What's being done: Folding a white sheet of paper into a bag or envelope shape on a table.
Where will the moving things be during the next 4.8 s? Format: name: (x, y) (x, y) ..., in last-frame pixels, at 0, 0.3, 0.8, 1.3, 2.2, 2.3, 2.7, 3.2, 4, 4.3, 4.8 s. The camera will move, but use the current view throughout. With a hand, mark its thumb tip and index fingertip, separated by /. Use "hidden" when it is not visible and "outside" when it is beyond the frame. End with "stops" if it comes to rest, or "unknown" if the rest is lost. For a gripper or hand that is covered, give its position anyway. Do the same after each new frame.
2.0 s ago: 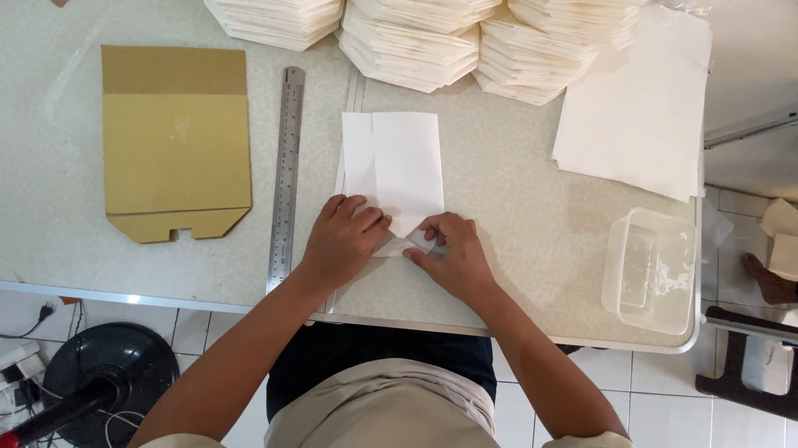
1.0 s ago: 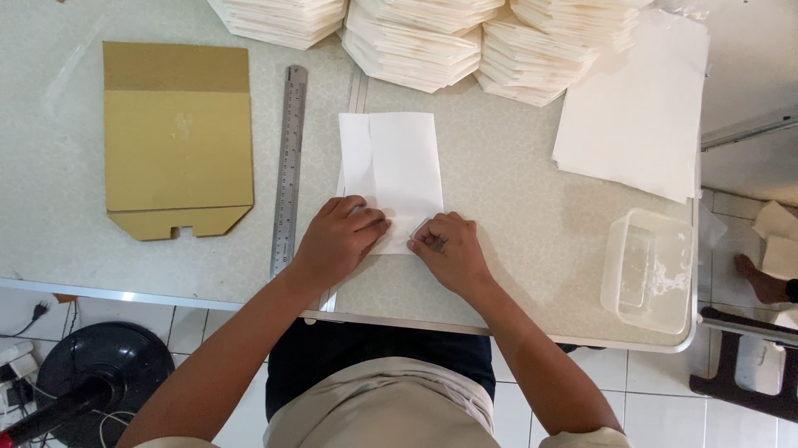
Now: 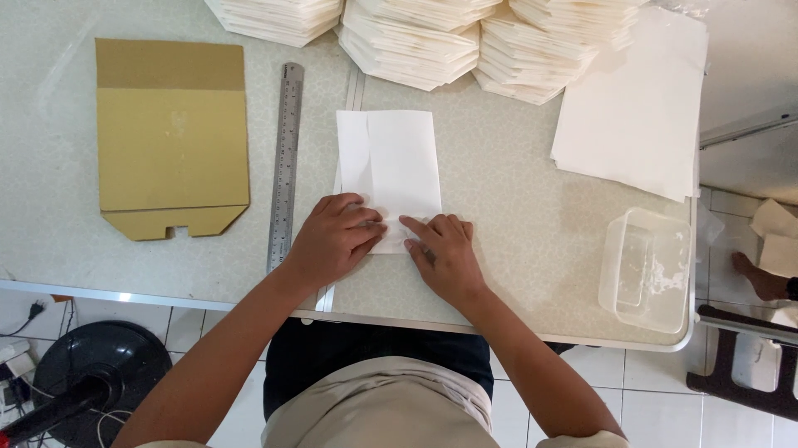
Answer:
folded white paper bag: (388, 180) (389, 180) (389, 181) (388, 181) (387, 184) (387, 184) (388, 183) (389, 184) (400, 204) (411, 220) (424, 224)
left hand: (382, 237)/(385, 230) (383, 236)/(385, 225) (382, 243)/(381, 226) (382, 248)/(379, 221) (385, 246)/(372, 218) (387, 242)/(371, 219) (388, 242)/(382, 236) (378, 248)/(379, 239) (376, 273)/(394, 240) (384, 289)/(403, 256) (386, 284)/(412, 259)
right hand: (410, 240)/(405, 222) (408, 240)/(402, 224) (408, 241)/(419, 218) (413, 241)/(420, 217) (418, 252)/(422, 212) (418, 252)/(421, 211) (409, 247)/(412, 228) (415, 248)/(410, 247) (410, 292)/(401, 279) (416, 308)/(411, 296) (426, 195)/(453, 142)

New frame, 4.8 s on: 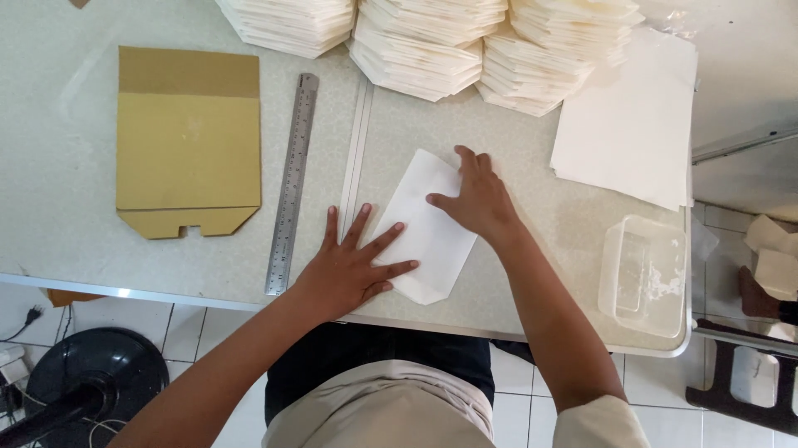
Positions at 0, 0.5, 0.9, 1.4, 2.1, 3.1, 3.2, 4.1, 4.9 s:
folded white paper bag: (430, 228) (440, 236) (439, 253) (427, 274) (422, 277) (429, 279) (430, 281) (433, 276) (449, 258)
left hand: (393, 285)/(418, 261) (388, 282)/(404, 274) (370, 272)/(384, 268) (374, 263)/(370, 239) (396, 217)/(401, 204) (415, 209)/(390, 216) (407, 207)/(389, 217) (400, 208)/(393, 212) (418, 201)/(422, 195)
right hand: (432, 200)/(458, 150) (404, 246)/(379, 207) (386, 269)/(376, 231) (387, 230)/(370, 215) (419, 214)/(416, 212) (429, 217)/(426, 182) (393, 258)/(404, 208) (404, 260)/(433, 212) (461, 196)/(465, 189)

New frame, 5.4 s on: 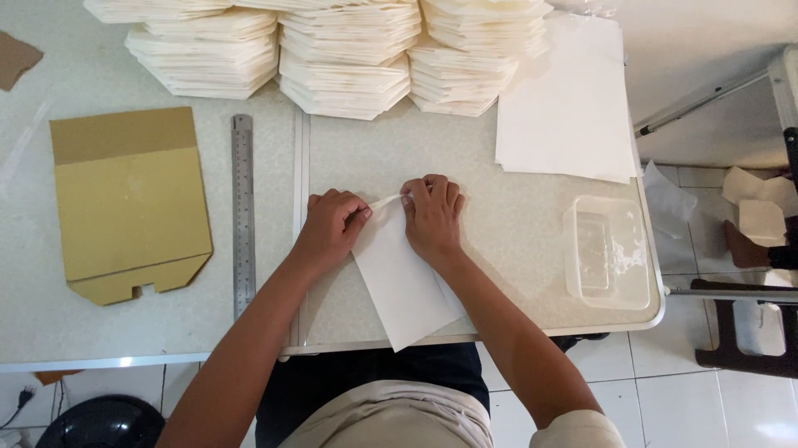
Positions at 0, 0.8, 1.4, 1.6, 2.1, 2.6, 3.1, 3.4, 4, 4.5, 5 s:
folded white paper bag: (408, 269) (410, 263) (411, 264) (406, 265) (397, 265) (392, 264) (389, 261) (389, 260) (386, 261) (388, 266) (387, 271)
left hand: (368, 212)/(368, 219) (372, 203)/(370, 216) (364, 200)/(368, 214) (369, 200)/(367, 212) (358, 197)/(364, 206) (365, 195)/(375, 187) (394, 221)/(387, 187) (396, 225)/(387, 189) (368, 237)/(354, 198) (372, 306)/(346, 214) (367, 326)/(346, 214)
right hand: (410, 200)/(408, 197) (418, 187)/(410, 190) (404, 190)/(401, 195) (405, 191)/(402, 197) (408, 190)/(405, 196) (412, 195)/(399, 182) (408, 201)/(396, 180) (402, 205)/(393, 176) (405, 239)/(415, 199) (418, 241)/(427, 204) (390, 240)/(406, 190)

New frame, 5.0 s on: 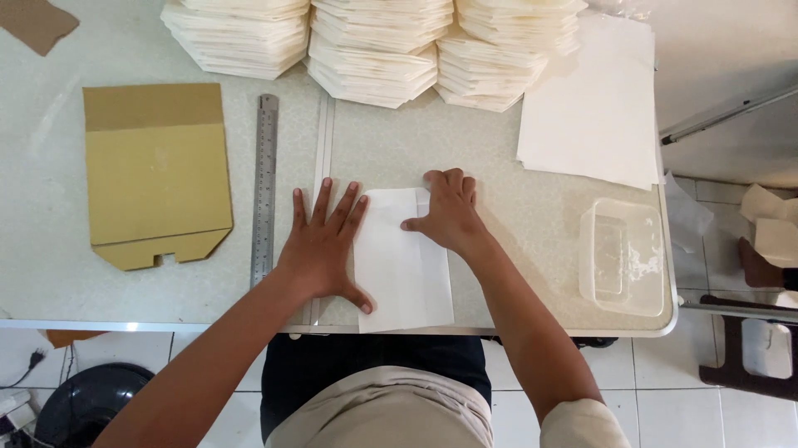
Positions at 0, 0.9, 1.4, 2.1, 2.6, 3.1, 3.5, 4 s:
folded white paper bag: (403, 259) (431, 134) (424, 100) (433, 46) outside outside outside outside
left hand: (380, 311)/(367, 199) (382, 198)/(364, 170) (428, 174)/(421, 170) (417, 149)/(411, 146) outside outside outside outside
right hand: (407, 229)/(427, 180) (484, 161)/(491, 139) (440, 168)/(444, 149) (444, 158)/(432, 161) (456, 154)/(421, 160) stops

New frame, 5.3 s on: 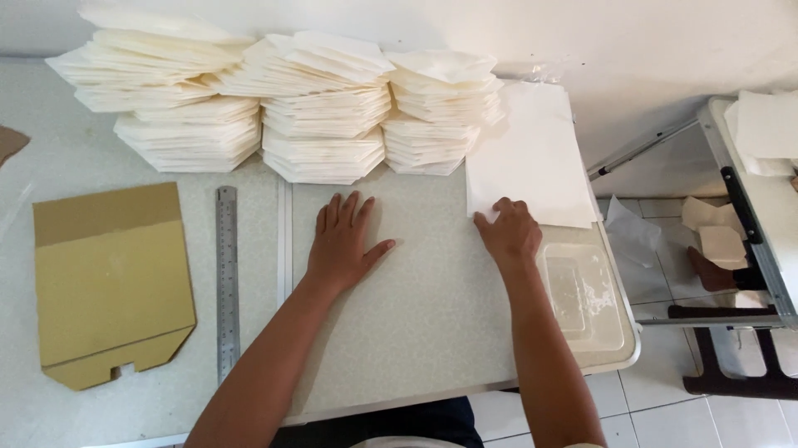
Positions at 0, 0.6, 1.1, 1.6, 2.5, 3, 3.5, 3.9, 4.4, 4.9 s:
white paper sheet: (526, 154) (525, 155) (585, 172) (467, 216) (399, 226) (376, 261) (375, 288) (373, 286) (377, 286) (380, 283)
left hand: (393, 241)/(372, 203) (381, 236)/(365, 203) (375, 230)/(365, 205) (369, 235)/(359, 187) (314, 213)/(309, 202) (292, 260)/(281, 272) (285, 287)/(276, 308) (297, 279)/(290, 302) (355, 276)/(354, 288) (375, 283)/(372, 286)
right hand: (481, 216)/(495, 212) (503, 210)/(502, 211) (577, 129)/(561, 129) (498, 195)/(473, 199) (507, 183)/(508, 183) (443, 228)/(458, 195) (365, 310)/(372, 262) (356, 313)/(350, 269) (360, 308)/(355, 270) (396, 289)/(387, 248)

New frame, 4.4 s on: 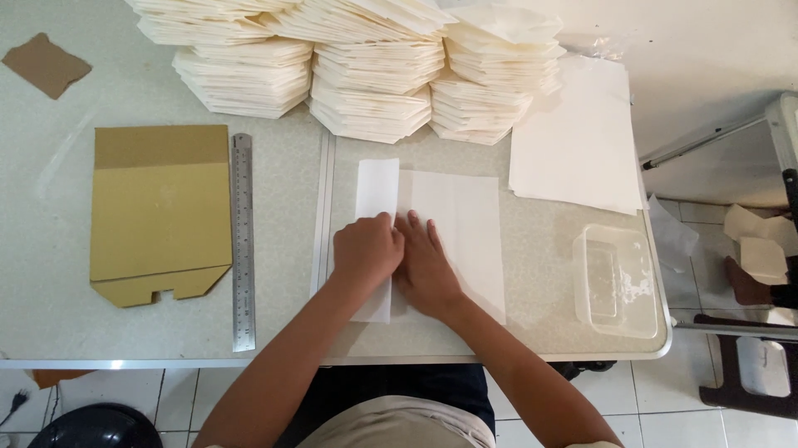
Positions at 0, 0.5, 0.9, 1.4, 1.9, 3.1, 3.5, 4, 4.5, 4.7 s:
white paper sheet: (409, 246) (412, 244) (413, 244) (413, 244) (413, 245) (420, 242) (420, 242) (423, 242) (429, 242) (431, 243)
left hand: (390, 233)/(388, 245) (407, 243)/(403, 246) (406, 243)/(404, 246) (405, 243)/(403, 246) (407, 248)/(403, 244) (408, 235)/(397, 203) (408, 235)/(396, 203) (408, 237)/(397, 205) (419, 240)/(396, 195) (420, 240)/(394, 183)
right hand: (391, 266)/(388, 229) (428, 251)/(424, 209) (434, 252)/(430, 204) (433, 252)/(426, 205) (433, 251)/(423, 206) (460, 252)/(518, 216) (454, 254)/(509, 218) (462, 238)/(506, 212) (500, 225)/(497, 235) (502, 227)/(497, 237)

